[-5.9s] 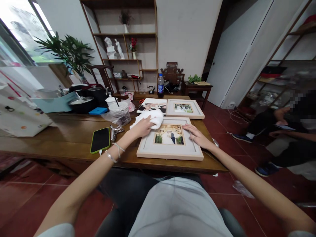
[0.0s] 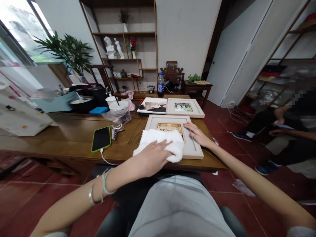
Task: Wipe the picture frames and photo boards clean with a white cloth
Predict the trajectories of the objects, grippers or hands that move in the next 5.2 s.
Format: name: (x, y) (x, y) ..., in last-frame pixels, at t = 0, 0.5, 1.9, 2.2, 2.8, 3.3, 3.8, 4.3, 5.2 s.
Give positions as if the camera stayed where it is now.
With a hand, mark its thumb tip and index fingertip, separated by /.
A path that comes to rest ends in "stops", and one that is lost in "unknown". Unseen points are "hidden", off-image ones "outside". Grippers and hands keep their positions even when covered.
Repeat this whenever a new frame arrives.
white cloth: (160, 144) (154, 114) (171, 137) (178, 145) (179, 113) (147, 118) (152, 117) (151, 119) (152, 114)
left hand: (168, 158)/(170, 159) (164, 124)/(164, 122) (187, 145)/(180, 145) (193, 158)/(188, 155) (180, 120)/(186, 120) (153, 122)/(155, 124) (157, 126)/(162, 123) (159, 126)/(159, 126) (159, 121)/(161, 120)

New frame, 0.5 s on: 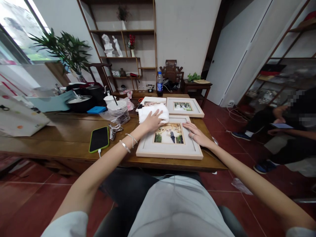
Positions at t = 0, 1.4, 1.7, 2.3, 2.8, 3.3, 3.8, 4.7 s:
white cloth: (153, 114) (170, 137) (177, 146) (178, 112) (146, 117) (151, 117) (150, 118) (151, 113)
left hand: (163, 124)/(163, 121) (186, 145)/(179, 145) (192, 159)/(187, 156) (180, 120)/(185, 120) (152, 122)/(154, 124) (156, 126)/(161, 123) (158, 126)/(158, 125) (158, 121)/(160, 120)

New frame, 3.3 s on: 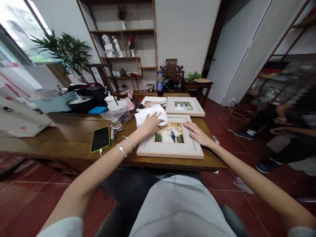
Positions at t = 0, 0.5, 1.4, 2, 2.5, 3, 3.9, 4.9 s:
white cloth: (151, 117) (150, 118) (151, 113) (156, 145) (153, 112) (155, 140) (160, 117) (163, 120)
left hand: (157, 125)/(162, 122) (158, 126)/(159, 125) (158, 121)/(160, 120) (169, 155)/(168, 155) (160, 122)/(161, 117) (163, 151)/(164, 152) (167, 126)/(170, 124) (170, 130)/(176, 124)

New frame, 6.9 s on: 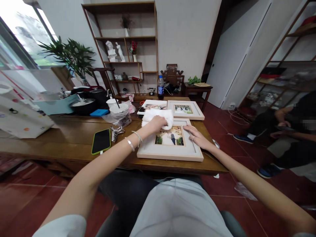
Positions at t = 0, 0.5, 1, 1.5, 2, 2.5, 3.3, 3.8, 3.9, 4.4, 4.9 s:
white cloth: (157, 119) (152, 120) (154, 116) (159, 143) (152, 116) (159, 148) (154, 120) (161, 143) (158, 133) (153, 123) (157, 141)
left hand: (161, 125)/(164, 126) (156, 128)/(161, 128) (157, 122)/(162, 121) (165, 156)/(172, 154) (161, 125)/(161, 121) (168, 162)/(169, 162) (160, 129)/(164, 129) (167, 156)/(172, 154) (166, 144)/(170, 141) (161, 131)/(163, 131) (166, 153)/(171, 153)

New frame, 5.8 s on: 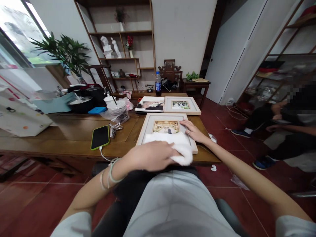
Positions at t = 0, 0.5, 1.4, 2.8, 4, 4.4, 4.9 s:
white cloth: (168, 148) (158, 124) (165, 134) (162, 120) (167, 118) (175, 137) (170, 131)
left hand: (174, 160)/(179, 163) (164, 132)/(171, 128) (172, 143)/(177, 139) (169, 127)/(173, 125) (172, 127)/(178, 126) (180, 149)/(184, 152) (180, 143)/(182, 140)

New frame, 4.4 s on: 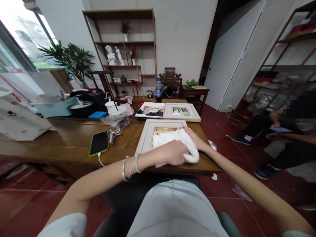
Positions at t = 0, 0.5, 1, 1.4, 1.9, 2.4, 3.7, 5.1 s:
white cloth: (175, 145) (170, 138) (161, 121) (167, 141) (158, 131) (159, 132) (158, 150) (150, 135)
left hand: (180, 157)/(183, 160) (180, 150)/(182, 147) (167, 129)/(172, 125) (171, 151)/(175, 152) (160, 139)/(169, 139) (162, 142)/(168, 142) (164, 164)/(167, 165) (154, 146)/(162, 142)

